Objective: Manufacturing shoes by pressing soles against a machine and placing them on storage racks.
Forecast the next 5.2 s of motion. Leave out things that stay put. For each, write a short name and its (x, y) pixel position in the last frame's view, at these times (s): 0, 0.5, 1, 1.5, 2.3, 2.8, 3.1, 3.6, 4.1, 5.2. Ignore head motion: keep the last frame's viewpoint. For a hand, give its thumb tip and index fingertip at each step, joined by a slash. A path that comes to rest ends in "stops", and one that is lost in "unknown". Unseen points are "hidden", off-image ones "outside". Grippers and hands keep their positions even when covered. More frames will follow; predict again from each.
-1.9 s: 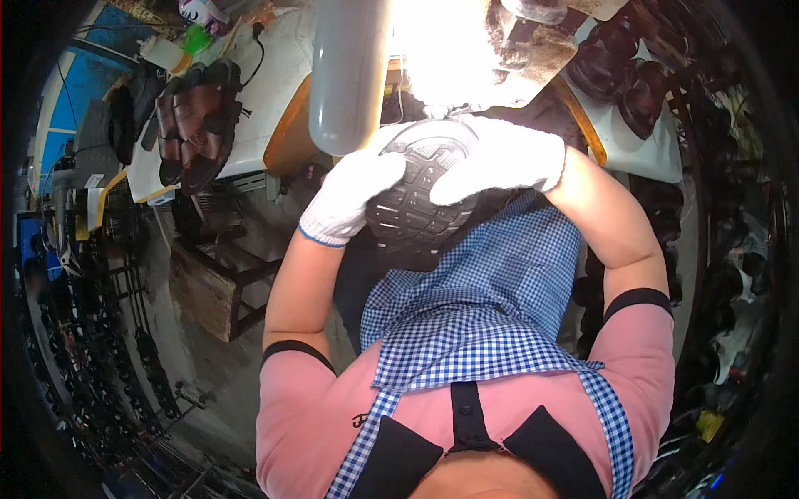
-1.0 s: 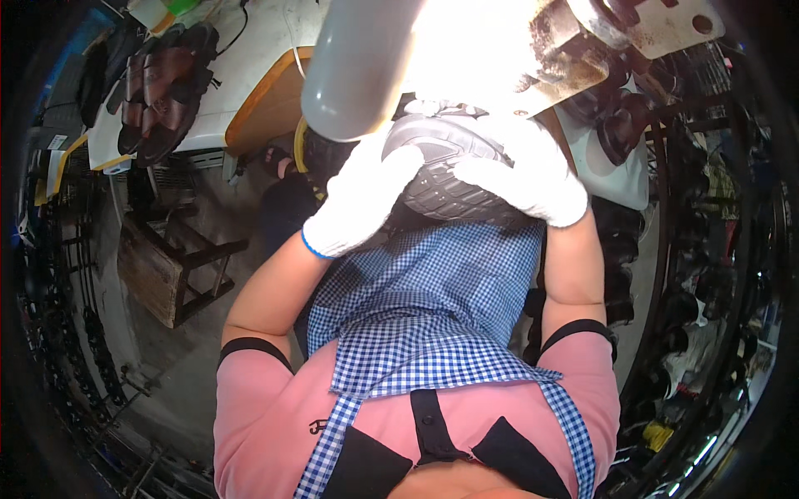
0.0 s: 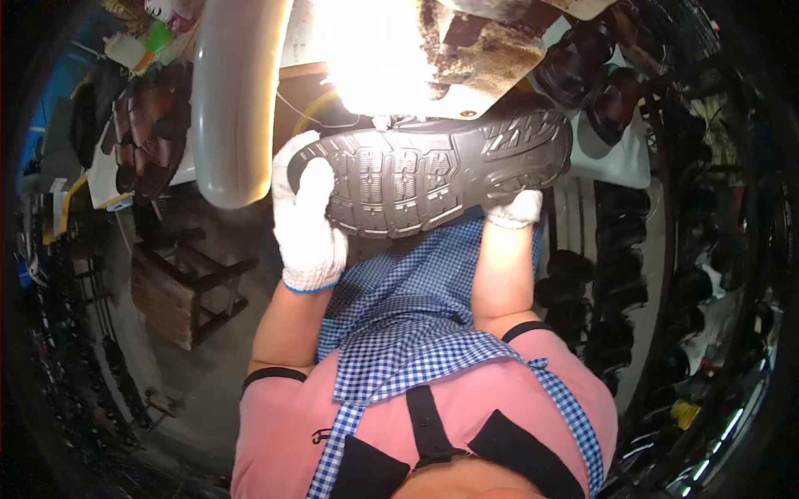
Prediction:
brown leather sandal with black sole: (427, 172) (383, 170) (363, 173) (400, 161) (476, 199) (644, 147) (594, 59) (609, 74) (590, 78) hidden
dark brown leather sandal: (612, 105) (612, 105) (612, 105) (612, 105) (612, 105) (612, 105) (612, 105) (625, 95) (608, 94) hidden
left hand: (313, 165)/(308, 136) (240, 141)/(250, 124) (230, 173)/(242, 150) (405, 172)/(389, 127) (395, 188)/(403, 159) (382, 212)/(384, 195) (377, 219)/(378, 195) (375, 233)/(378, 214) (383, 232)/(387, 218) (371, 237)/(374, 234)
right hand: (536, 163)/(510, 112) (391, 210)/(406, 139) (365, 210)/(364, 147) (416, 189)/(420, 136) (554, 216)/(550, 189) (632, 187)/(658, 184) (558, 88)/(575, 73) (582, 88)/(599, 81) (589, 102)/(595, 99) (549, 203)/(558, 205)

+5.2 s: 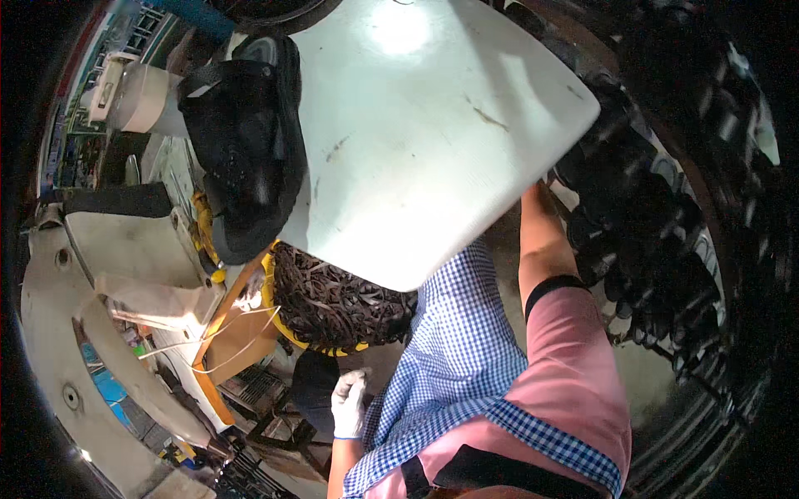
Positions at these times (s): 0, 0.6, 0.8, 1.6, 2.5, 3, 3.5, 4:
left hand: (361, 381)/(363, 376) (357, 380)/(358, 377) (359, 377)/(359, 375) (304, 407)/(276, 398) (337, 490)/(295, 492) (311, 441)/(309, 406) (310, 492)/(277, 426) (308, 478)/(269, 409)
right hand: (514, 161)/(525, 150) (488, 181)/(497, 174) (484, 169)/(491, 162) (414, 332)/(407, 327) (339, 482)/(300, 471) (381, 417)/(347, 378) (427, 400)/(392, 357) (434, 362)/(393, 296)

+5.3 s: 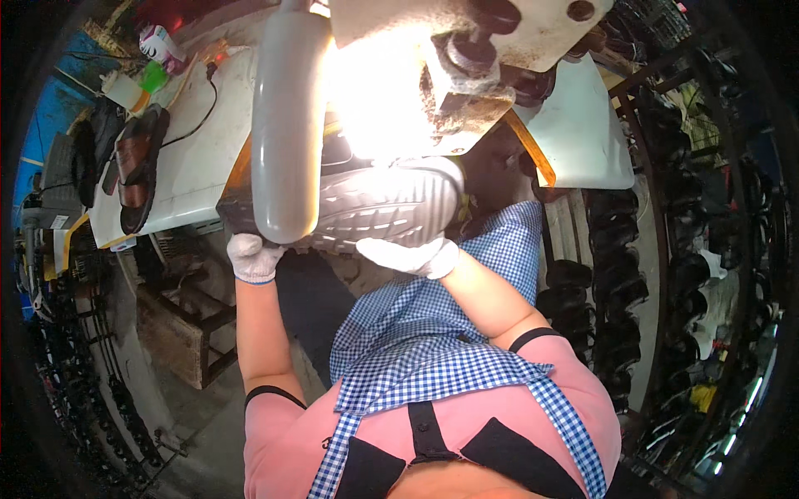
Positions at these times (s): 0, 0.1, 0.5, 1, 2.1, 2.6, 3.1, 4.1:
reddish-brown strap sandal: (356, 206) (352, 204) (355, 220) (388, 217) (419, 204) (412, 209) (345, 212) (455, 191)
left hand: (252, 243)/(262, 182) (250, 251)/(258, 190) (238, 252)/(259, 200) (359, 198)/(358, 168) (353, 201)/(347, 173) (279, 206)/(285, 186) (230, 223)/(247, 200) (379, 201)/(390, 184)
right hand: (361, 250)/(346, 197) (358, 255)/(339, 201) (387, 255)/(367, 180) (408, 218)/(419, 159) (497, 141)/(450, 111) (450, 230)/(449, 172) (352, 245)/(342, 195) (554, 188)/(547, 163)

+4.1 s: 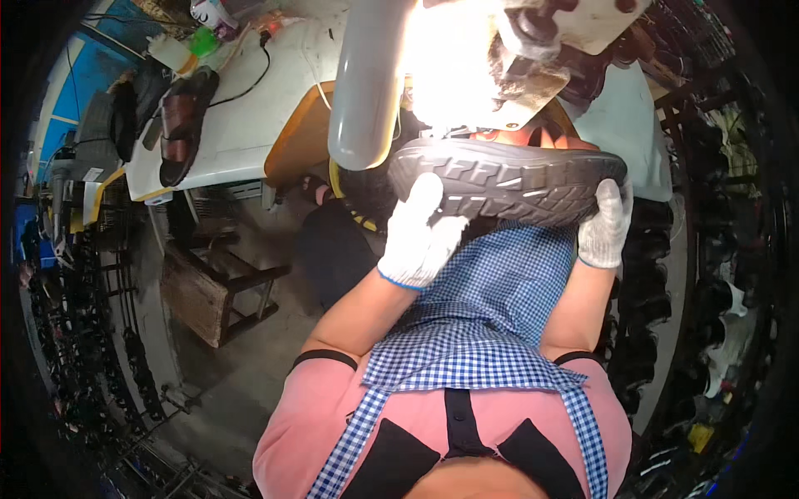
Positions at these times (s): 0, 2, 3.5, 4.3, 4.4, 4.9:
reddish-brown strap sandal: (506, 178) (617, 108) stops
reddish-brown strap sandal: (184, 125) (468, 219) (410, 188) (420, 205) (424, 208) (458, 192)
left hand: (432, 177)/(443, 163) (359, 211)/(389, 190) (304, 221)/(326, 161) (398, 172)/(415, 144) (401, 170)/(416, 143) (417, 170)/(412, 143)
right hand: (599, 188)/(594, 163) (538, 261)/(522, 205) (452, 222)/(466, 165) (432, 201)/(411, 163) (435, 191)/(429, 150) (465, 189)/(475, 138)

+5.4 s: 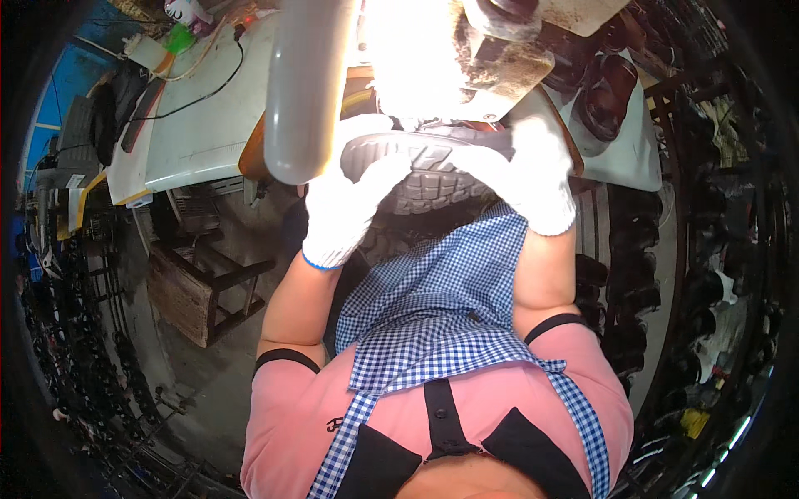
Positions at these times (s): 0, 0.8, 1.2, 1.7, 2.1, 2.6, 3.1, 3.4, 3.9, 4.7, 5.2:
reddish-brown strap sandal: (605, 97) (605, 97) (605, 97) (605, 97) (605, 97) (605, 97) (605, 97) (605, 97) (605, 97) (605, 97) (617, 124)
reddish-brown strap sandal: (431, 171) (455, 174) (448, 174) (424, 180) (366, 177) (417, 152) (475, 173) (482, 200) (456, 209) (458, 185) (517, 185)
left hand: (399, 162)/(374, 124) (411, 164)/(372, 137) (351, 158)/(341, 139) (294, 148)/(305, 128) (245, 167)/(266, 150) (427, 180)/(409, 128) (388, 163)/(409, 142) (370, 173)/(417, 173) (370, 223)/(365, 184) (395, 182)/(396, 167) (483, 123)/(488, 115)
right hand: (473, 152)/(497, 99) (567, 160)/(542, 125) (578, 179)/(533, 116) (450, 214)/(448, 160) (376, 213)/(369, 163) (432, 192)/(420, 145) (570, 197)/(571, 171) (580, 208)/(568, 185) (586, 183)/(535, 144) (554, 166)/(557, 155) (602, 176)/(609, 154)

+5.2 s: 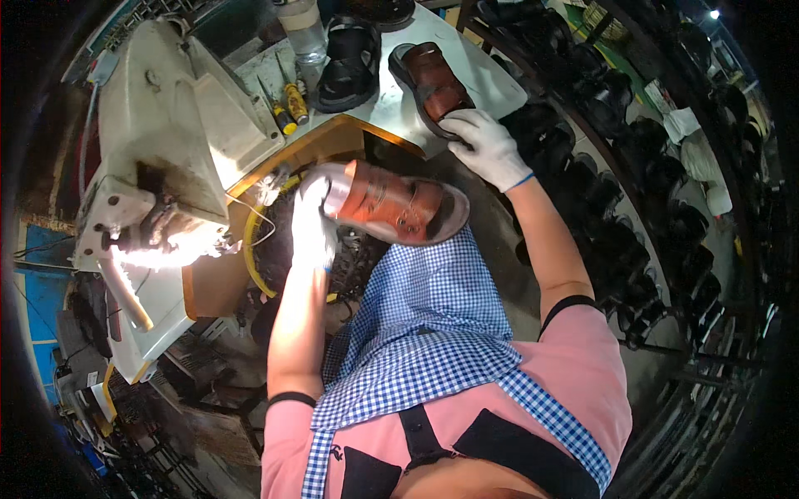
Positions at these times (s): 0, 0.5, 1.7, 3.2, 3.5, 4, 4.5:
reddish-brown strap sandal: (433, 87) (424, 73) (503, 196) hidden (510, 191) (510, 191) hidden
reddish-brown strap sandal: (390, 205) (393, 133) (486, 192) hidden (493, 169) (493, 169) hidden
black sandal: (348, 65) (348, 65) (348, 65) (379, 67) (365, 251) (331, 268) (343, 224)
left hand: (321, 183)/(327, 171) (353, 76)/(327, 85) (330, 310)/(330, 302) (348, 290)/(347, 277) (285, 290)/(308, 262) (303, 325)/(299, 263) (293, 299)/(298, 217)
right hand: (455, 140)/(445, 118) (441, 160)/(418, 98) (491, 207)/(506, 203) (399, 100)/(398, 72) (426, 234)/(411, 202) (420, 248)/(391, 211) (444, 212)/(425, 167)

